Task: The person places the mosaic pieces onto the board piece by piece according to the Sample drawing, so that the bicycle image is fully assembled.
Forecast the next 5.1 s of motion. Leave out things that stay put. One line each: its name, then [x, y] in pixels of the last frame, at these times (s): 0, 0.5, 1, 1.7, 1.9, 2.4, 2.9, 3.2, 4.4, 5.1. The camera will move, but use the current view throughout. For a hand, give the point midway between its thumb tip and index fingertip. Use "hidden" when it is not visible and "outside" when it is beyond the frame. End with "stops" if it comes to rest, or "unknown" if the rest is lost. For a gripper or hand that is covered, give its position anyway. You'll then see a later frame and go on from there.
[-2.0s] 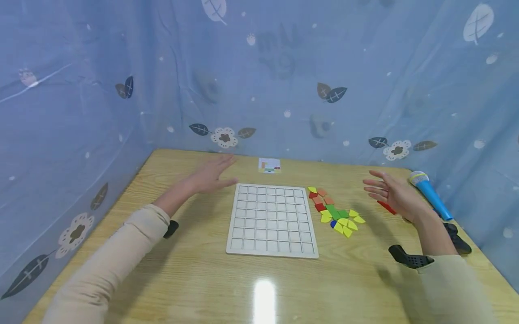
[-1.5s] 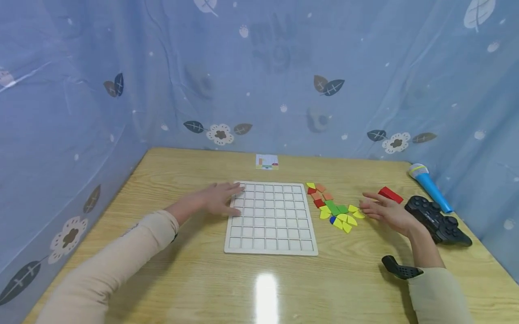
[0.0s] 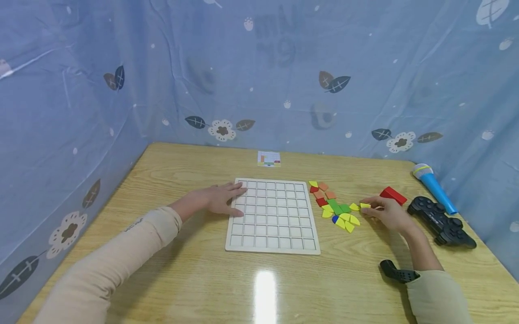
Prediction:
yellow mosaic piece: [365, 206] [356, 200] [329, 197] [308, 195] [299, 196] [279, 198] [263, 199] stops
right hand: [364, 208] [355, 201] [332, 197] [308, 194] [301, 194] [281, 197] [264, 198] [262, 198] [278, 191] [320, 184]

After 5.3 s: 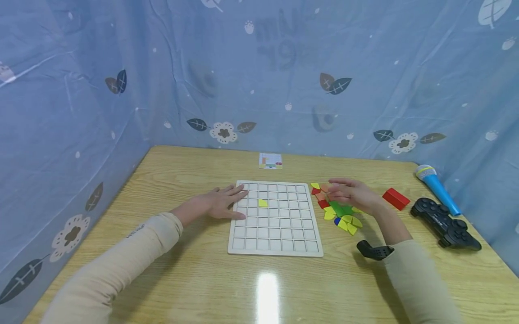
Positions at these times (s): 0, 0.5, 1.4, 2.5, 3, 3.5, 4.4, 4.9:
orange square mosaic piece: [332, 196] [332, 196] [332, 196] [333, 197] [332, 194] [331, 191] [300, 191] [278, 196]
right hand: [334, 184] [340, 190] [329, 193] [326, 193] [329, 195] [332, 189] [302, 192] [280, 196]

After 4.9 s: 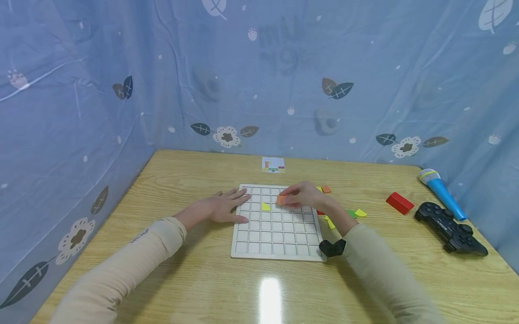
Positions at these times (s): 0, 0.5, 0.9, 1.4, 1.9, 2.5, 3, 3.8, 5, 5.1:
orange square mosaic piece: [281, 200] [265, 204] [260, 206] [257, 206] stops
right hand: [283, 199] [266, 202] [261, 203] [259, 199] [261, 196] [286, 194] [313, 185] [329, 184] stops

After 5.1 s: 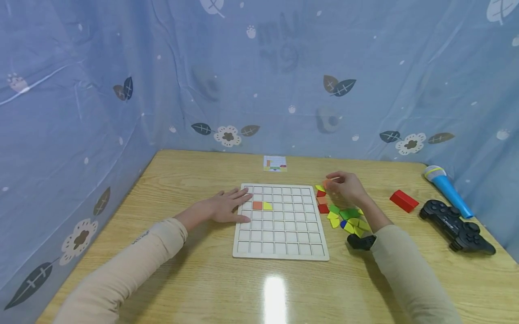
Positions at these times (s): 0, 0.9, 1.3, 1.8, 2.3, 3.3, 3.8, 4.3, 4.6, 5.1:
orange square mosaic piece: [328, 184] [296, 198] [282, 206] [266, 212] [259, 213] stops
right hand: [330, 181] [302, 198] [286, 205] [268, 210] [261, 211] [262, 208] [284, 201] [315, 188] [325, 187] [325, 194]

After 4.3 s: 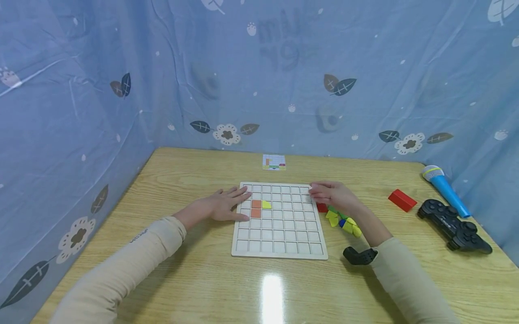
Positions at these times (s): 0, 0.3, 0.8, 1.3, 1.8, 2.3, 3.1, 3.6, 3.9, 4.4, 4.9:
orange square mosaic piece: [321, 200] [321, 200] [321, 200] [321, 199] [324, 197] [320, 195] [295, 207] [275, 216] [266, 219] [260, 222] [256, 223]
right hand: [315, 187] [324, 186] [324, 194] [321, 195] [324, 195] [324, 194] [297, 206] [277, 215] [267, 217] [262, 219] [259, 221]

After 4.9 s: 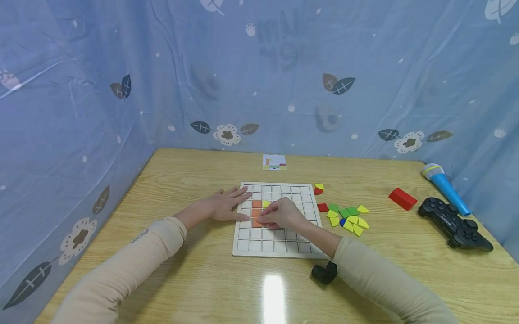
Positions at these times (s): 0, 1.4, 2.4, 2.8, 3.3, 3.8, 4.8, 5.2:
yellow triangular mosaic piece: [319, 185] [319, 185] [319, 185] [319, 185] [320, 185] [324, 184] [303, 198] [282, 218]
right hand: [260, 221] [300, 207] [329, 185] [323, 184] [322, 183] [324, 185] [306, 199] [284, 218]

